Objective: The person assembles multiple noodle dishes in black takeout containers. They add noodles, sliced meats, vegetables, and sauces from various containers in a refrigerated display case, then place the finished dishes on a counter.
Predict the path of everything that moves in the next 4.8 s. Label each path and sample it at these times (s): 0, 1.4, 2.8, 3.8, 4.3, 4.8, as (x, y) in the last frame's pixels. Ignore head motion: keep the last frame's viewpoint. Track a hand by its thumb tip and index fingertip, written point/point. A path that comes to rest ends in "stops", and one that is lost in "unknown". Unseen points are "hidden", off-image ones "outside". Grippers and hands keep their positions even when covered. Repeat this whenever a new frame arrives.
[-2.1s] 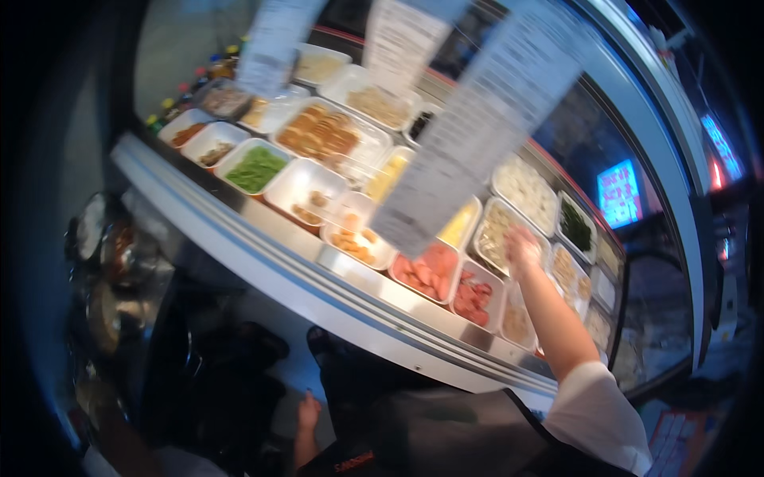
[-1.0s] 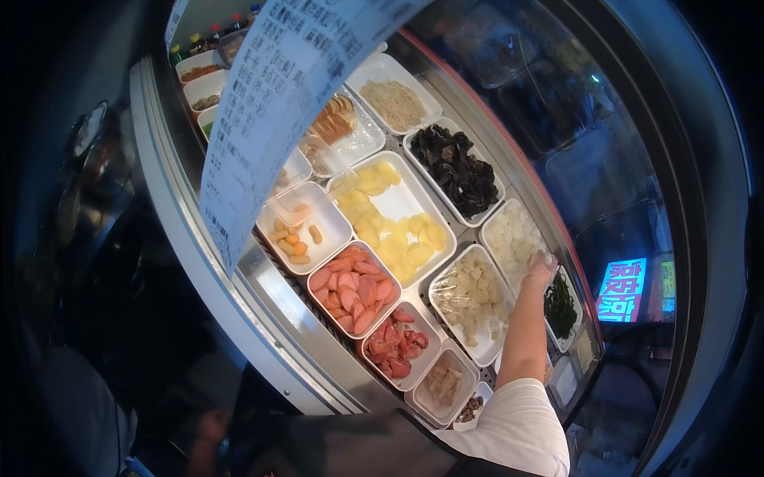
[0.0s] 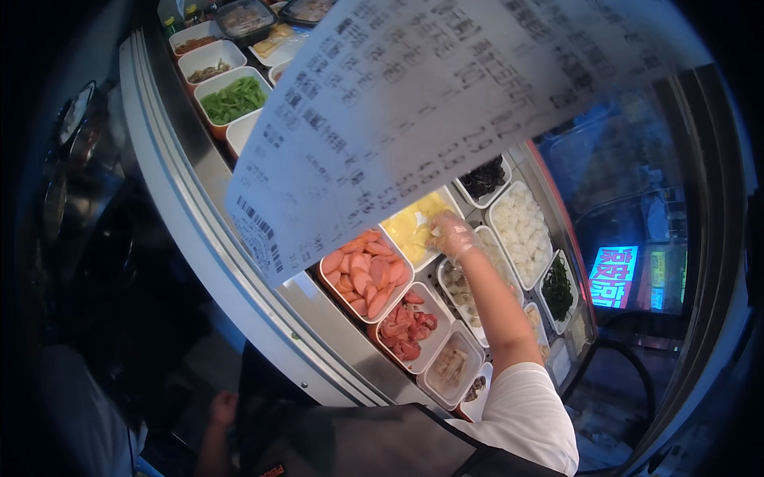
handful of peanuts: hidden hidden (106, 148) outside hidden hidden
left hand: (236, 396)/(234, 399) (153, 266)/(151, 266) unknown

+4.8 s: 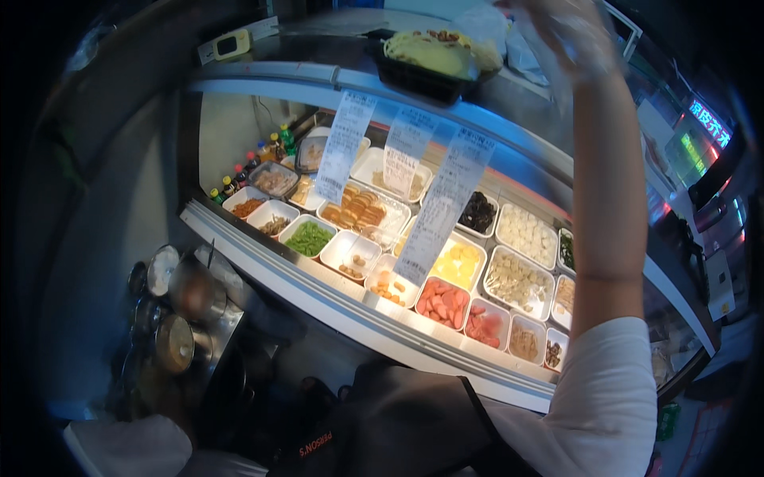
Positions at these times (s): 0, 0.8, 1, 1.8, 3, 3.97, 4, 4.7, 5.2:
black takeout container of chicken pieces: hidden hidden outside outside (419, 365) (393, 379) (394, 379) (401, 386) (404, 385)
handful of pink sausage slices: hidden hidden hidden hidden (466, 320) (448, 317) (446, 316) (465, 295) (439, 315)
left hand: (240, 323)/(243, 325) outside outside outside (376, 395)/(383, 381) (357, 413)/(362, 397) (358, 413)/(364, 397) (367, 419)/(368, 403) (367, 417)/(371, 402)
right hand: outside (374, 402)/(366, 400) (360, 431)/(353, 431) outside (498, 369)/(492, 362) (455, 328)/(456, 317) (450, 327)/(451, 316) (466, 283)/(463, 289) (441, 301)/(439, 310)

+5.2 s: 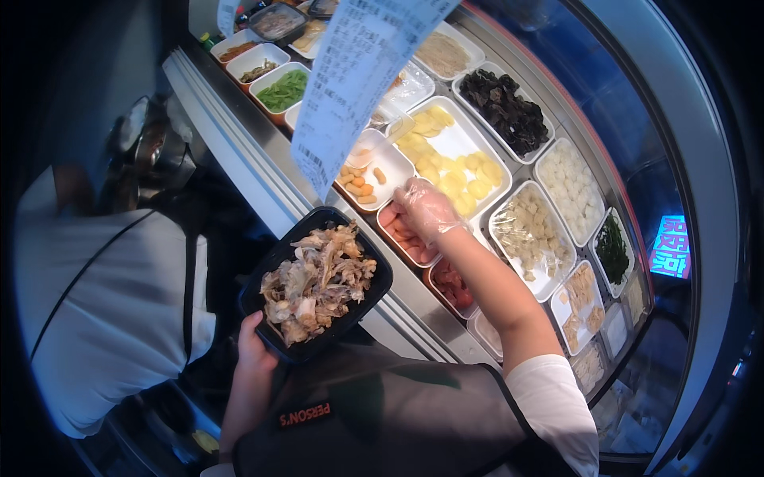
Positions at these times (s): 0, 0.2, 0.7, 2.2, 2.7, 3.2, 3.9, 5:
black takeout container of chicken pieces: (316, 285) (319, 281) (326, 272) (228, 197) (206, 172) (208, 181) (206, 183) (220, 188)
handful of pink sausage slices: (402, 209) (404, 207) (393, 220) (224, 215) (217, 181) (206, 198) (206, 199) (205, 209)
handful of green pepper strips: (284, 91) (284, 91) (284, 91) (292, 87) (180, 148) (217, 158) (216, 159) (227, 176)
left hand: (257, 312)/(278, 292) (260, 309)/(280, 292) (271, 302)/(290, 284) (196, 247)/(207, 226) (181, 211)/(196, 191) (174, 228)/(192, 209) (173, 228)/(190, 207) (167, 223)/(195, 196)
right hand: (405, 191)/(402, 202) (409, 190)/(406, 204) (399, 232)/(392, 216) (298, 84)/(294, 78) (197, 138)/(179, 131) (270, 68)/(266, 61) (312, 80)/(312, 75) (469, 75)/(473, 55)

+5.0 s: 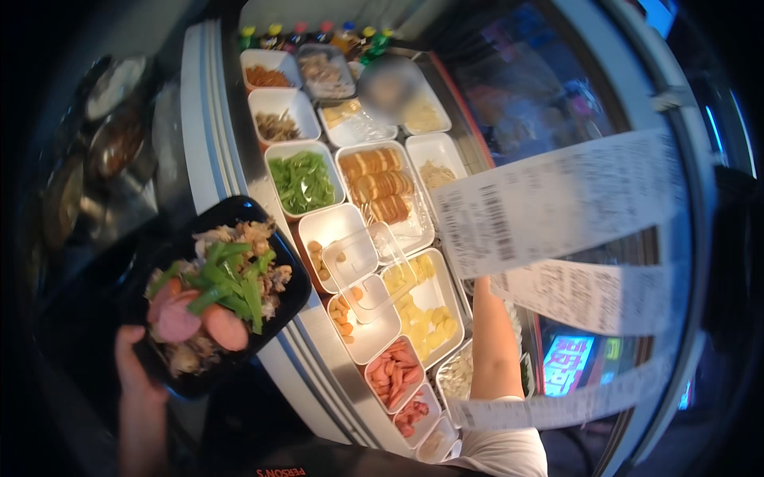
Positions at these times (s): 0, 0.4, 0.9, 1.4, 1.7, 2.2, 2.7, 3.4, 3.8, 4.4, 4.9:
black takeout container of chicken pieces: (218, 298) (213, 298) (242, 272) (395, 172) (427, 171) (411, 170) (414, 157) (408, 158) (403, 161) (431, 239) (361, 360)
handful of pink sausage slices: (191, 318) (186, 326) (220, 287) (397, 163) (426, 165) (398, 160) (401, 147) (397, 147) (392, 151) hidden hidden
handful of green pepper strips: (229, 281) (222, 288) (273, 248) (426, 159) (447, 164) (391, 147) (391, 136) (388, 136) (384, 140) (393, 255) (400, 354)
bunch of enoki mushrooms: (438, 178) (432, 179) (455, 192) (490, 165) (462, 163) (414, 163) (419, 153) (418, 155) (413, 158) (463, 250) (335, 333)
small clump of enoki mushrooms: hidden hidden hidden hidden hidden (442, 208) (472, 201) (450, 203) (501, 178) (452, 228) hidden
left hand: (135, 324)/(171, 283) (133, 328)/(175, 283) (148, 300)/(189, 265) (364, 157)/(373, 167) (400, 161)/(406, 167) (384, 162)/(397, 165) (386, 149)/(392, 155) (380, 148)/(388, 151) (377, 152)/(391, 152) (389, 223)/(393, 231) (299, 348)/(321, 329)
right hand: (469, 237)/(480, 219) (434, 195)/(454, 185) (491, 185)/(498, 180) (536, 163)/(529, 157) (503, 164)/(489, 158) (491, 164)/(490, 148) (485, 201)/(487, 200) (444, 209)/(451, 211) (511, 180)/(516, 183) (513, 275)/(525, 259) outside

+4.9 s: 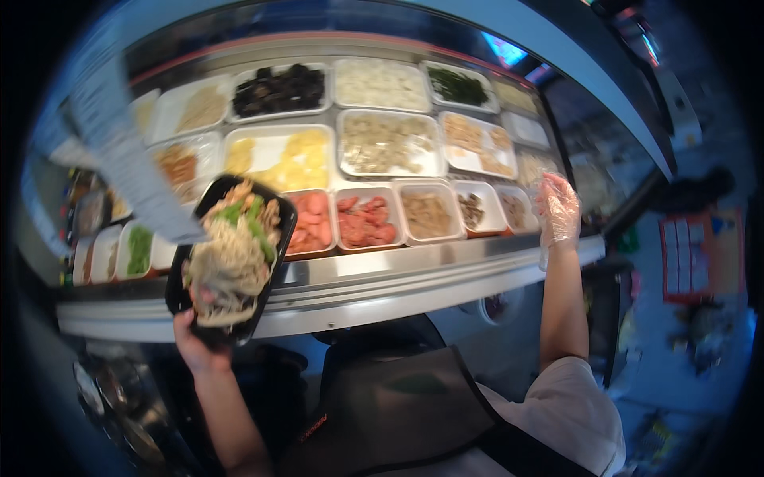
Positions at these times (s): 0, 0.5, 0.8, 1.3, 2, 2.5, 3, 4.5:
black takeout container of chicken pieces: (233, 259) (361, 298) (392, 287) (363, 311) (394, 293) (401, 289) (396, 291) (420, 275)
handful of green pepper strips: (246, 219) (371, 277) (400, 268) (360, 286) (395, 273) (399, 267) (394, 267) (417, 249)
bunch of enoki mushrooms: (228, 262) (356, 309) (389, 302) (364, 324) (395, 304) (402, 302) (397, 304) (420, 287)
left hand: (185, 311)/(195, 283) (333, 335)/(340, 305) (372, 334)/(364, 307) (366, 359)/(354, 333) (397, 333)/(386, 309) (407, 329)/(395, 306) (404, 332)/(390, 311) (425, 318)/(408, 294)
right hand: (543, 184)/(543, 175) (590, 236)/(592, 230) (588, 217)/(591, 213) (546, 178)/(544, 172) (535, 192)/(533, 187) (511, 217)/(512, 212) (516, 223)/(513, 217) (524, 210)/(521, 209)

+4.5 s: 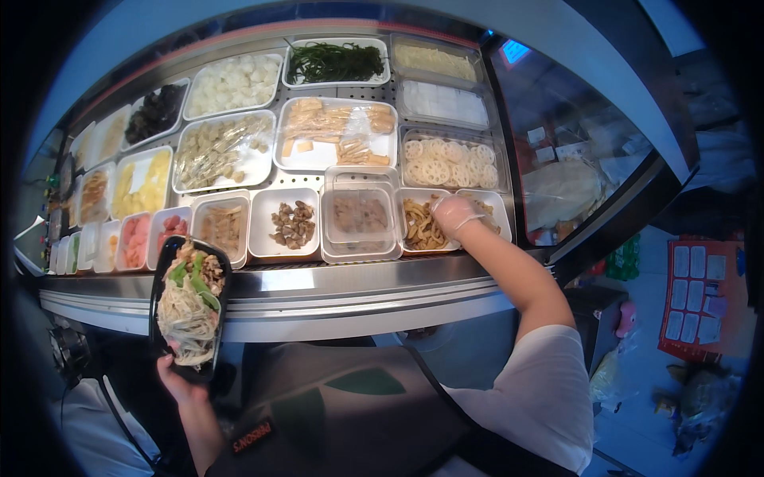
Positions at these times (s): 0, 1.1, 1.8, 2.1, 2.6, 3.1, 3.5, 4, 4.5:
black takeout container of chicken pieces: (191, 308) (354, 219) (343, 210) (305, 189) (278, 171) (282, 166) (277, 165) (278, 164) (288, 162)
handful of pink sausage slices: hidden (325, 215) (313, 213) (266, 205) (244, 190) (246, 187) (244, 190) (244, 188) hidden
handful of green pepper strips: (195, 278) (325, 198) (313, 195) (324, 142) (286, 123) (291, 119) (284, 123) (283, 122) hidden
bunch of enoki mushrooms: (187, 321) (362, 230) (353, 226) (312, 196) (284, 172) (287, 167) (282, 169) (282, 167) (295, 169)
handful of brown pickled strips: (433, 215) (372, 199) (330, 198) (294, 159) (258, 148) (259, 145) (254, 147) (253, 149) (272, 142)
handful of white konjac knots: (443, 104) (443, 104) (443, 104) (443, 104) hidden hidden hidden (445, 98) (322, 113)
left hand: (167, 355)/(177, 326) (299, 237)/(316, 213) (295, 235)/(315, 207) (251, 227)/(268, 207) (232, 211)/(244, 189) (236, 210)/(250, 184) (234, 209)/(249, 185) (236, 209)/(249, 187) (255, 197)/(267, 191)
right hand: (444, 213)/(443, 212) (404, 202)/(378, 174) (357, 190)/(335, 177) (437, 85)/(434, 70) (413, 115)/(413, 87) (414, 108)/(413, 99) (432, 65)/(438, 61) (441, 93)/(441, 89) (299, 105)/(300, 100)

